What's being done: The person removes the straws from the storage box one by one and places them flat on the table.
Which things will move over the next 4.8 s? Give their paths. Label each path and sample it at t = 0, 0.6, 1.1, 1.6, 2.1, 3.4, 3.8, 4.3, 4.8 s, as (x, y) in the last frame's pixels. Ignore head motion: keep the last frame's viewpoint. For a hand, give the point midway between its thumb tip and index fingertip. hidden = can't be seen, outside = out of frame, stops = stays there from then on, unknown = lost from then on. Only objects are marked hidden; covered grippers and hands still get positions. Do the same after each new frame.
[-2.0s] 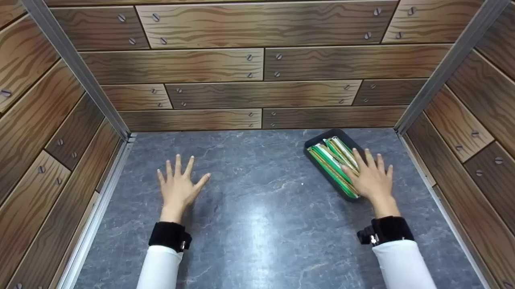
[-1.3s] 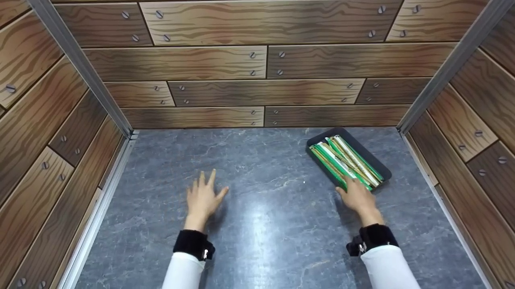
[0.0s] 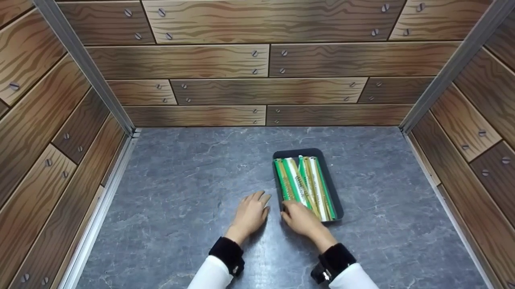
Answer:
black plastic tray of straws: (307, 186) (293, 193) (281, 196) (272, 201) stops
green wrapped straw: hidden hidden hidden hidden hidden hidden hidden (254, 199) (224, 196)
left hand: (277, 202) (279, 207) (264, 206) (255, 207) (258, 203) (266, 213) (265, 206) (262, 201) (232, 201)
right hand: (289, 209) (299, 206) (312, 197) (305, 193) stops

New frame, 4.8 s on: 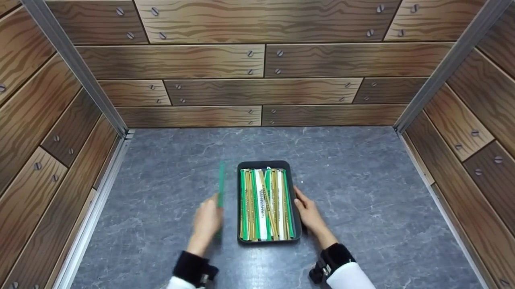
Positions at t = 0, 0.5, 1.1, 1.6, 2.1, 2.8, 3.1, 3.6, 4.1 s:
green wrapped straw: (220, 198) (164, 210) (157, 214) stops
green wrapped straw: hidden hidden hidden hidden hidden (253, 201) (251, 200) (190, 193) (171, 209)
left hand: (228, 203) (173, 210) (167, 217) (242, 208) (261, 212) (261, 211) (257, 209) (202, 203) (179, 212)

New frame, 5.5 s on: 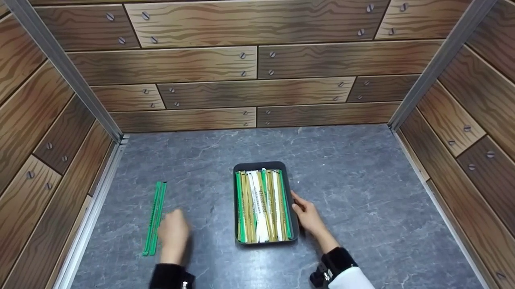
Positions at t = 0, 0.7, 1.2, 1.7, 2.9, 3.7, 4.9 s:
green wrapped straw: (240, 206) (240, 206) (240, 200) (241, 201) (206, 202) (169, 216) (163, 214)
left hand: (191, 220) (255, 207) (254, 210) (255, 213) (216, 205) (178, 217) (171, 219)

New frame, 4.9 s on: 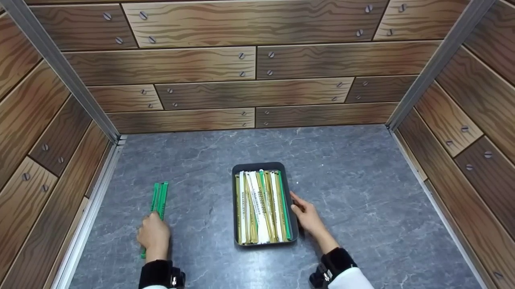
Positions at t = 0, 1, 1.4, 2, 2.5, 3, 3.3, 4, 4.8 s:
white wrapped straw: hidden hidden hidden (257, 203) (256, 201) (254, 201) (257, 198) (200, 189) (146, 211)
left hand: (170, 221) (259, 214) (272, 222) (266, 219) (266, 216) (262, 214) (260, 210) (207, 204) (155, 222)

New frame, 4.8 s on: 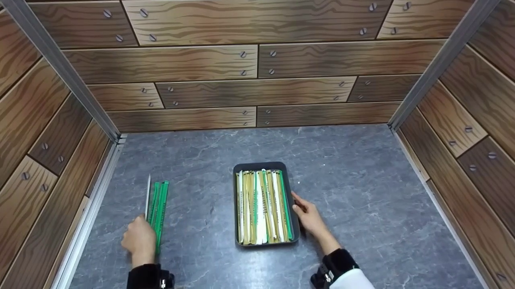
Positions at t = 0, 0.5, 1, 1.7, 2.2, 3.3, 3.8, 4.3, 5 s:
gold wrapped straw: hidden hidden hidden hidden hidden hidden (247, 204) (242, 200) (187, 207)
left hand: (155, 222) (154, 228) (156, 224) (239, 207) (262, 215) (259, 212) (259, 219) (254, 209) (195, 214)

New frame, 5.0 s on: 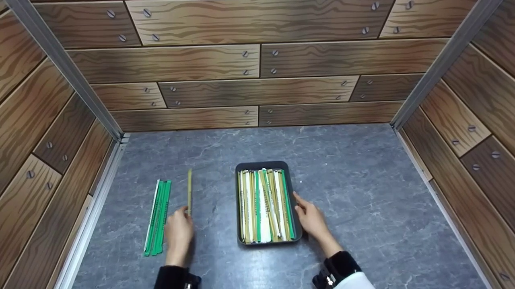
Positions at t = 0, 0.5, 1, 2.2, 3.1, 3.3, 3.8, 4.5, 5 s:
gold wrapped straw: (189, 206) (174, 209) (169, 211) stops
left hand: (197, 213) (182, 214) (176, 220) (239, 207) (262, 212) (261, 212) (260, 211) (257, 214) (253, 210)

